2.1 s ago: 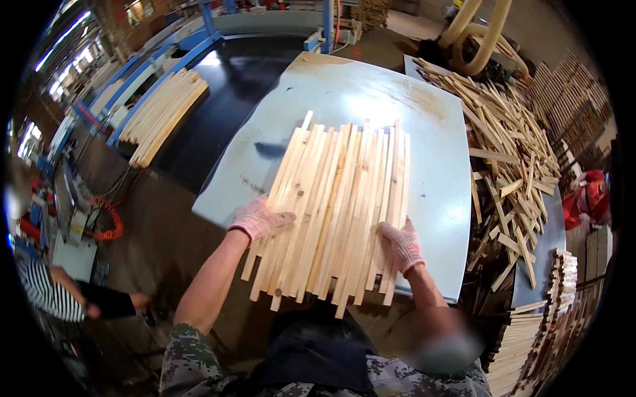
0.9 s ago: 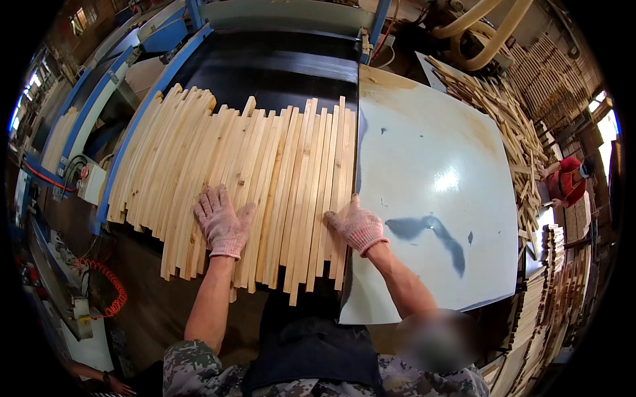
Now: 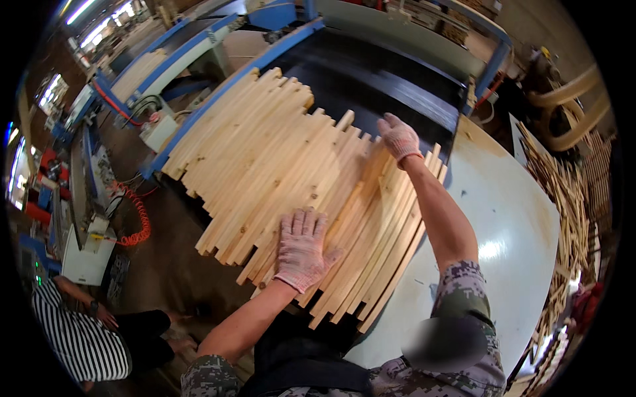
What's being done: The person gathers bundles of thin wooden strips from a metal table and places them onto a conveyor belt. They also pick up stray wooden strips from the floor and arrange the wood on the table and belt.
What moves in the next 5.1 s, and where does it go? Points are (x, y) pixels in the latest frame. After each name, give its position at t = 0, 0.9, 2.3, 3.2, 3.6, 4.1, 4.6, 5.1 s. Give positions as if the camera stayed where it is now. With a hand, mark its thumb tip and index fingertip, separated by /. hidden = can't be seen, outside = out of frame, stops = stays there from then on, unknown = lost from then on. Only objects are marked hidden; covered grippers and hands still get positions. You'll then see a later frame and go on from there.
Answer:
bundle of pale wooden strips: (338, 223) (358, 209) (398, 87) stops
orange-brown wooden strip: (360, 198) (316, 221) (282, 210) (353, 315) (344, 377) (339, 372) (323, 363) (305, 357)
left hand: (340, 249)/(318, 213) (297, 272)/(304, 269) (157, 148)/(141, 130) (322, 324)/(332, 301) (339, 366)/(349, 346) (330, 352)/(335, 346) (301, 332)/(306, 332) (271, 325)/(282, 324)
right hand: (378, 120)/(386, 114) (394, 249)/(416, 232) (286, 277)/(289, 277) (332, 390)/(335, 373) outside outside outside outside/(330, 395)

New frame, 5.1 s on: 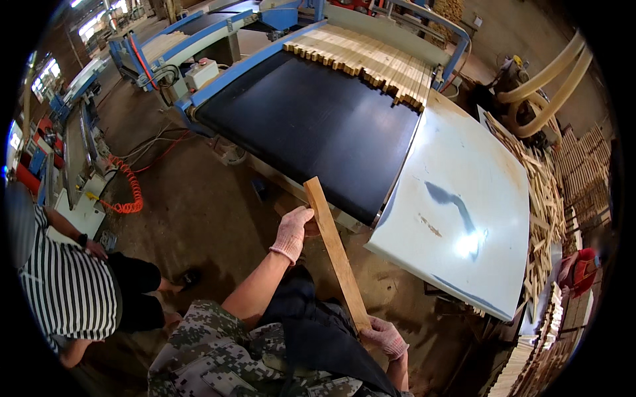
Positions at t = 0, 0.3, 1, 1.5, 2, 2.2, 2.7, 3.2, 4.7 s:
orange-brown wooden strip: (337, 253) (335, 256) (355, 265) (382, 265) (393, 266) (396, 271) (422, 275) (477, 297) (559, 329)
left hand: (309, 209)/(318, 211) (309, 209)/(315, 212) (331, 214)/(330, 222) (374, 257)/(379, 258) (385, 266)/(385, 272) (384, 286)/(382, 289) (404, 292)/(402, 295) (433, 330)/(427, 331) (542, 332)/(539, 333)
right hand: (361, 330)/(358, 320) (360, 328)/(358, 317) (368, 339)/(364, 328) (373, 336)/(371, 324) (372, 329)/(367, 318) (376, 326)/(369, 316) (393, 338)/(381, 333) (425, 348)/(422, 341) (485, 381)/(480, 380)

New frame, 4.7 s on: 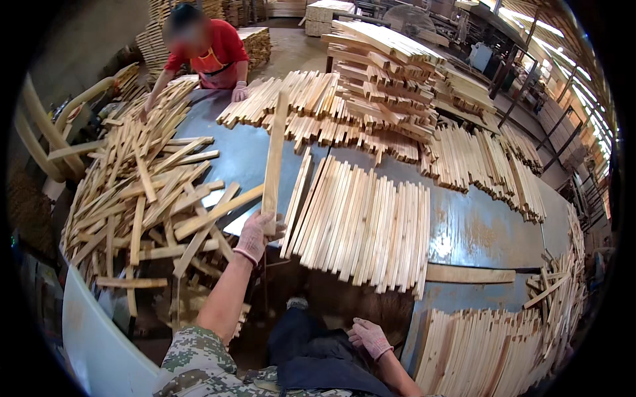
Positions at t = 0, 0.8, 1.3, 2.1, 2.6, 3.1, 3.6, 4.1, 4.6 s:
orange-brown wooden strip: (275, 159) (288, 111) (288, 111) hidden hidden hidden hidden hidden hidden
wide bundle of pale wooden strips: (343, 218) (343, 218) (341, 226) (333, 217) (336, 213) (331, 224) (325, 229) (245, 269) outside
left hand: (273, 215)/(276, 216) (274, 136)/(278, 137) (299, 223)/(294, 215) (292, 200)/(285, 197) (293, 198)/(285, 186) (296, 208)/(291, 207) (287, 223)/(285, 218) (213, 325)/(196, 308) outside
right hand: (356, 325)/(354, 320) (346, 285)/(343, 287) (374, 295)/(365, 297) (346, 288)/(334, 291) (373, 245)/(389, 238) (362, 260)/(369, 263) (374, 261)/(378, 259) (325, 250)/(318, 235) (186, 371)/(180, 357)

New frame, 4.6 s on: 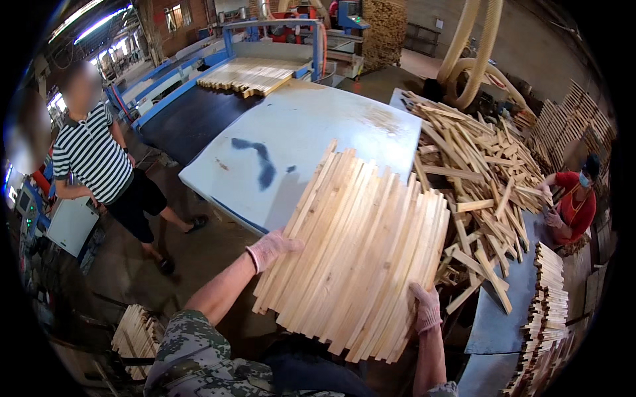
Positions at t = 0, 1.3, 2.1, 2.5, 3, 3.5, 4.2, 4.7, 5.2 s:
wide bundle of pale wooden strips: (353, 253) (271, 157) stops
yellow-brown wooden strip: hidden hidden (264, 122) (246, 99) (246, 110) (244, 121) (207, 151) (345, 263) (447, 357)
left hand: (307, 239)/(308, 225) (255, 167)/(243, 149) (249, 166)/(245, 148) (233, 173)/(237, 148) (229, 186)/(234, 161) (230, 196)/(233, 172) (229, 187)/(234, 189) (298, 293)/(303, 293) (368, 340)/(370, 339)
right hand: (414, 276)/(416, 266) (296, 119)/(302, 111) (291, 87)/(297, 82) (294, 96)/(305, 88) (293, 112)/(305, 108) (287, 127)/(291, 125) (211, 229)/(216, 230) (298, 325)/(299, 321) (382, 377)/(379, 376)

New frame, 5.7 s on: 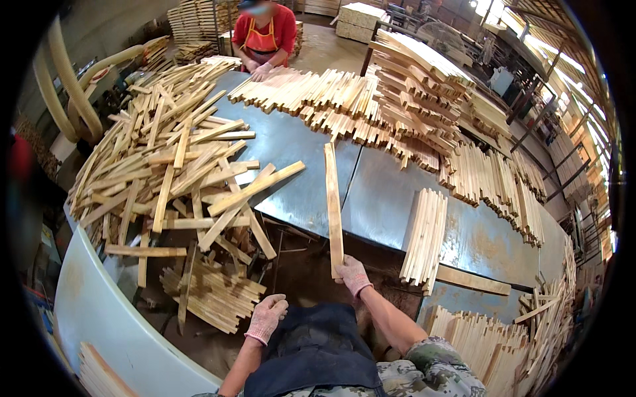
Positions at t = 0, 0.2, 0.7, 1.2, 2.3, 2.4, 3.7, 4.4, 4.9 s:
wide bundle of pale wooden strips: (101, 375) (101, 375) (101, 375) (101, 375) (101, 375) (101, 375) (101, 375) (138, 393) outside
yellow-brown wooden strip: (334, 210) (333, 168) (345, 103) (329, 101) hidden hidden hidden hidden hidden
narrow bundle of pale wooden strips: (424, 238) (424, 238) (424, 238) (424, 238) (421, 238) (420, 238) (183, 388) (137, 378) outside
left hand: (284, 303)/(285, 298) (275, 280)/(276, 278) (281, 268)/(284, 273) (290, 245)/(291, 249) (415, 244)/(409, 231) (416, 240)/(410, 227) outside/(169, 391) unknown
right hand: (334, 265)/(334, 259) (330, 214)/(328, 213) (318, 138)/(317, 138) (333, 174)/(332, 176) (430, 240)/(430, 250) (430, 239)/(431, 250) (179, 375)/(188, 358) (135, 365)/(144, 354) outside

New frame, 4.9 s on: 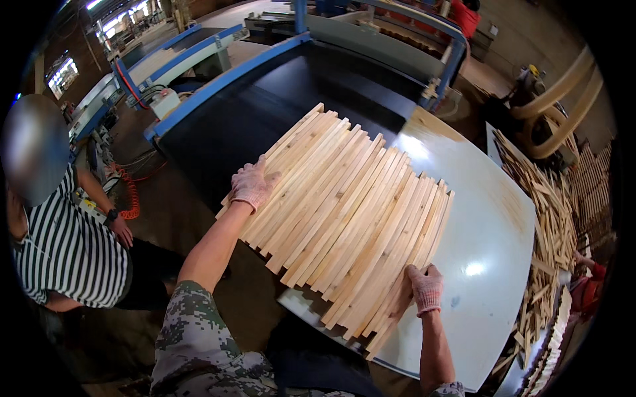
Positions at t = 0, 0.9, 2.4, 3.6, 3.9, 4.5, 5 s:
wide bundle of pale wooden strips: (313, 206) (221, 124) hidden hidden hidden hidden hidden
narrow bundle of pale wooden strips: (402, 256) (259, 149) hidden hidden hidden hidden hidden
left hand: (276, 175)/(259, 156) (214, 196)/(220, 178) outside outside outside outside outside
right hand: (410, 267)/(418, 276) (268, 182)/(271, 182) outside outside outside unknown

